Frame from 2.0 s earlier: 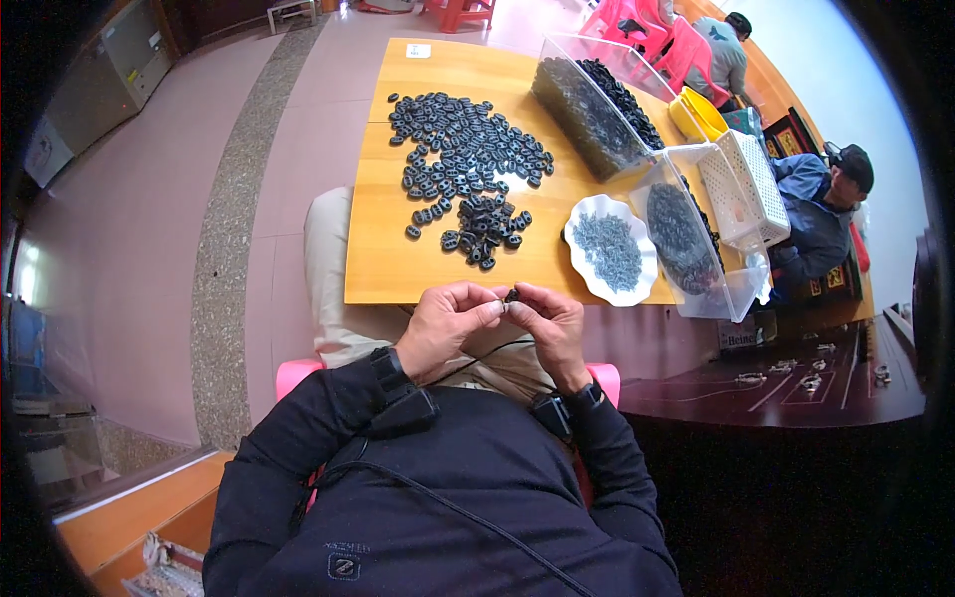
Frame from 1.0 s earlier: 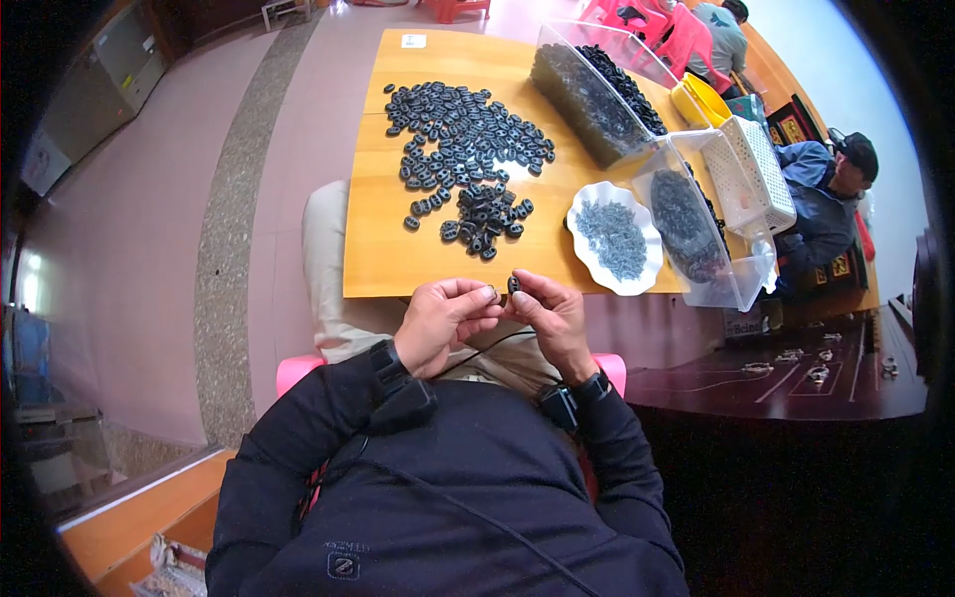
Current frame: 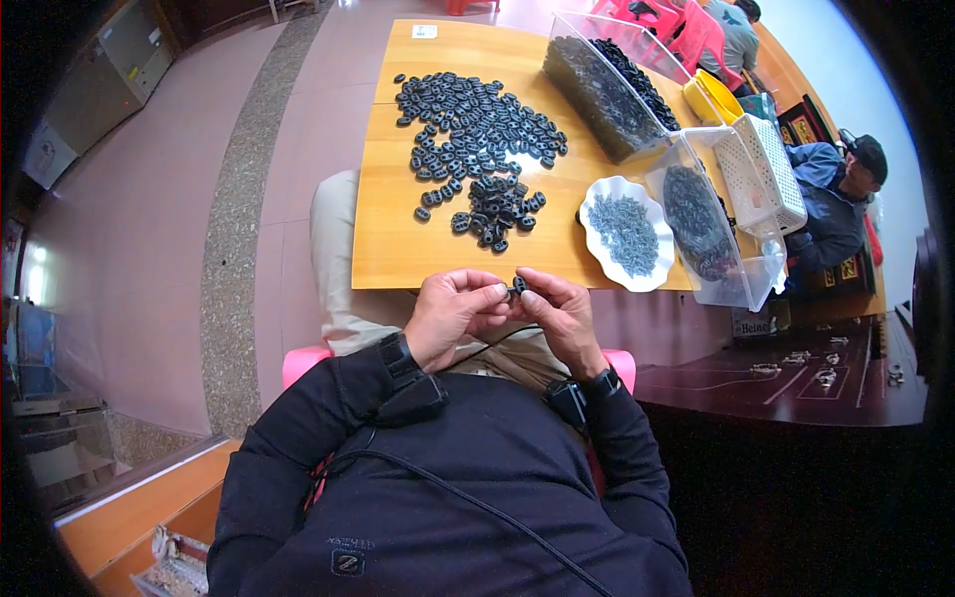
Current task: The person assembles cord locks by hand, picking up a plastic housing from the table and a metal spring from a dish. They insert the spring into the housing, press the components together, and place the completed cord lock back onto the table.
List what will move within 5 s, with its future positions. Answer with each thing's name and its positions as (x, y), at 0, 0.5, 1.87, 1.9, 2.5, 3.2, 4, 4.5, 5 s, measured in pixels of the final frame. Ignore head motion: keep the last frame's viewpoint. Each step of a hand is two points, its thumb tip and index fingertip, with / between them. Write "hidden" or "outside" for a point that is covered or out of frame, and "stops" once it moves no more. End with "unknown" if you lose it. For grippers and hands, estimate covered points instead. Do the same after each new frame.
right hand: (526, 295)/(518, 271) (524, 299)/(515, 274) (518, 306)/(510, 285) (518, 306)/(511, 284) (510, 309)/(511, 280) (521, 302)/(516, 279) (568, 243)/(564, 233) (514, 235)/(514, 218) (515, 260)/(517, 254)

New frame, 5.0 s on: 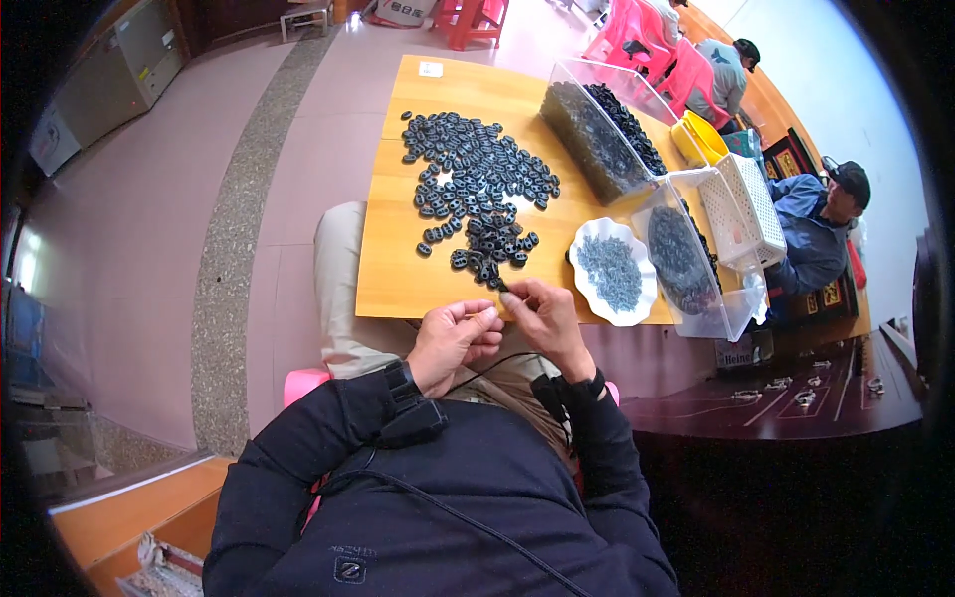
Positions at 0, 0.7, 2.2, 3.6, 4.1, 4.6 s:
small black cord lock plunger: hidden hidden (477, 311) (491, 325) stops
black cord lock housing: hidden hidden (457, 282) (482, 284) stops
left hand: (491, 312)/(495, 310) (476, 299)/(480, 306) (449, 286)/(453, 288) (487, 318)/(483, 324) stops
right hand: (508, 295)/(510, 289) (501, 288)/(500, 265) (488, 326)/(487, 311) (602, 284)/(603, 276) (603, 278)/(601, 274) (598, 275)/(597, 274)

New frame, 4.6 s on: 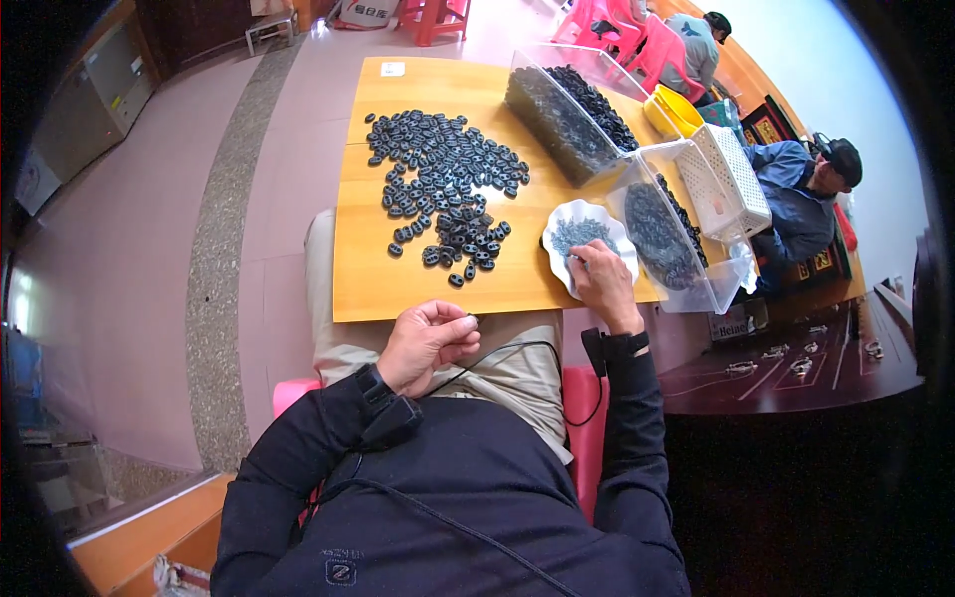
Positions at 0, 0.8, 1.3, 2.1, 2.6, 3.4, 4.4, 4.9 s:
small black cord lock plunger: (473, 318) (473, 317) (473, 317) (476, 319) (479, 323) (492, 330) (485, 325) (482, 322)
small metal spring: (571, 257) (586, 248) (595, 252) (593, 257) (590, 262) (496, 329) (487, 323) (485, 320)
left hand: (467, 319)/(465, 317) (468, 320)/(465, 318) (466, 317)/(464, 313) (466, 320)/(466, 314) (471, 326)/(475, 316) (482, 329)/(491, 332) stops
right hand: (576, 259)/(575, 258) (592, 251)/(591, 250) (597, 256)/(599, 251) (596, 259)/(596, 255) (593, 262)/(590, 260) (501, 335)/(499, 327) (493, 328)/(493, 323) (493, 326)/(492, 319)

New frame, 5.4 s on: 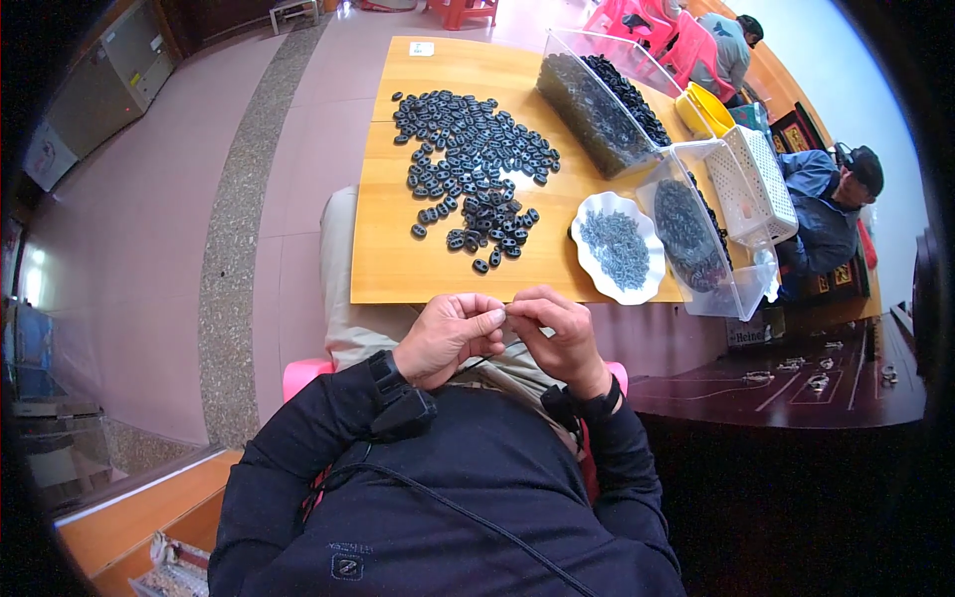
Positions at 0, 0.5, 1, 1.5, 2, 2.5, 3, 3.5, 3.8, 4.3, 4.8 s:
small metal spring: hidden hidden (605, 254) (505, 307) stops
left hand: (497, 310)/(504, 315) (504, 326)/(512, 328) (498, 314)/(502, 317) (496, 308)/(506, 311) (492, 308)/(504, 302) (487, 306)/(496, 300) stops
right hand: (515, 317)/(515, 307) (515, 338)/(512, 323) (608, 260)/(609, 251) (513, 317)/(506, 305) (519, 308)/(515, 302) (513, 309)/(510, 303) (514, 312)/(511, 306) (513, 310)/(510, 305) (511, 314)/(509, 308) (512, 305)/(507, 302) (514, 305)/(507, 303)

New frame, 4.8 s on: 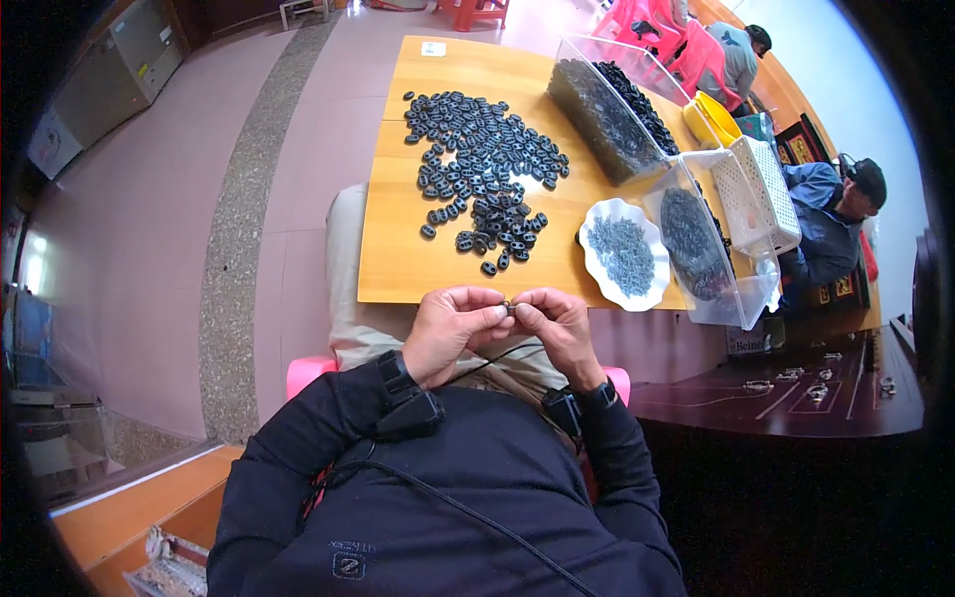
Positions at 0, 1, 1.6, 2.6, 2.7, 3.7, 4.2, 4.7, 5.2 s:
black cord lock housing: (503, 261) (503, 263) (512, 298) (520, 298) (520, 298) (518, 297) (514, 298) (514, 298) (508, 303)
small black cord lock plunger: (509, 307) (488, 292) (486, 289) (495, 295) (495, 295) (496, 300) (499, 302) stops
left hand: (498, 306)/(501, 299) (482, 294)/(482, 286) (478, 290)/(479, 284) (487, 296)/(489, 289) stops
right hand: (521, 308)/(514, 306) (517, 276)/(513, 258) (518, 306)/(522, 296) (529, 303)/(522, 290) (529, 303)/(522, 291) (522, 308)/(517, 284) (521, 307)/(516, 287) (522, 307)/(515, 287) (515, 314)/(510, 293)

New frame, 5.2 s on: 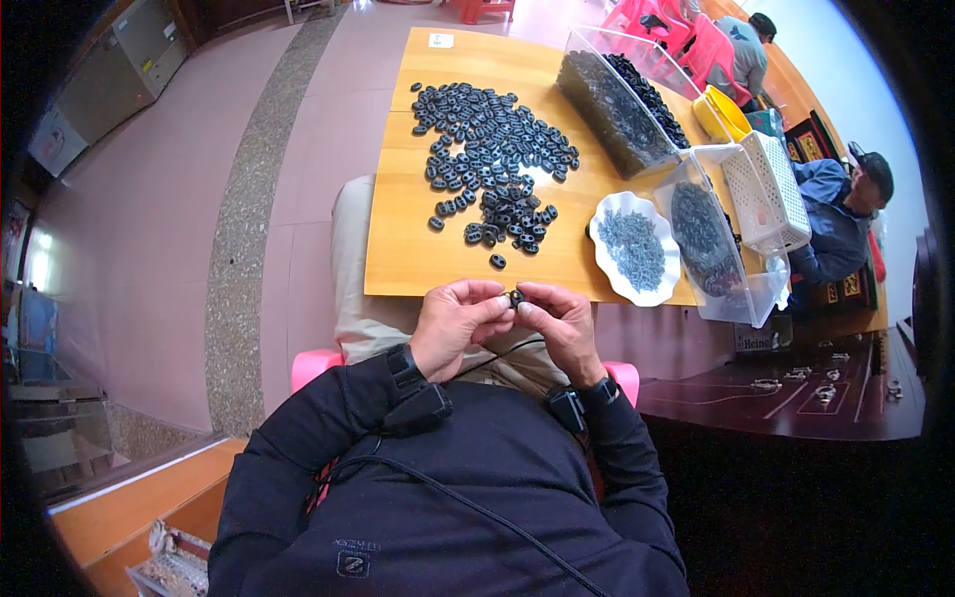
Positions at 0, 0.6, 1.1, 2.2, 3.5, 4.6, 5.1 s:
black cord lock housing: (516, 297) (518, 300) (521, 302) (520, 303) hidden (526, 251) (526, 251)
left hand: (501, 298)/(502, 292) (506, 303)/(509, 299) (509, 304)/(512, 301) (507, 300)/(513, 305) (484, 281)/(483, 275) (486, 283)/(485, 275) (495, 289)/(497, 285)
right hand: (523, 308)/(519, 287) (524, 312)/(520, 290) (529, 313)/(522, 293) (518, 315)/(523, 290) (509, 274)/(508, 258) (520, 293)/(519, 280) (523, 308)/(524, 297)

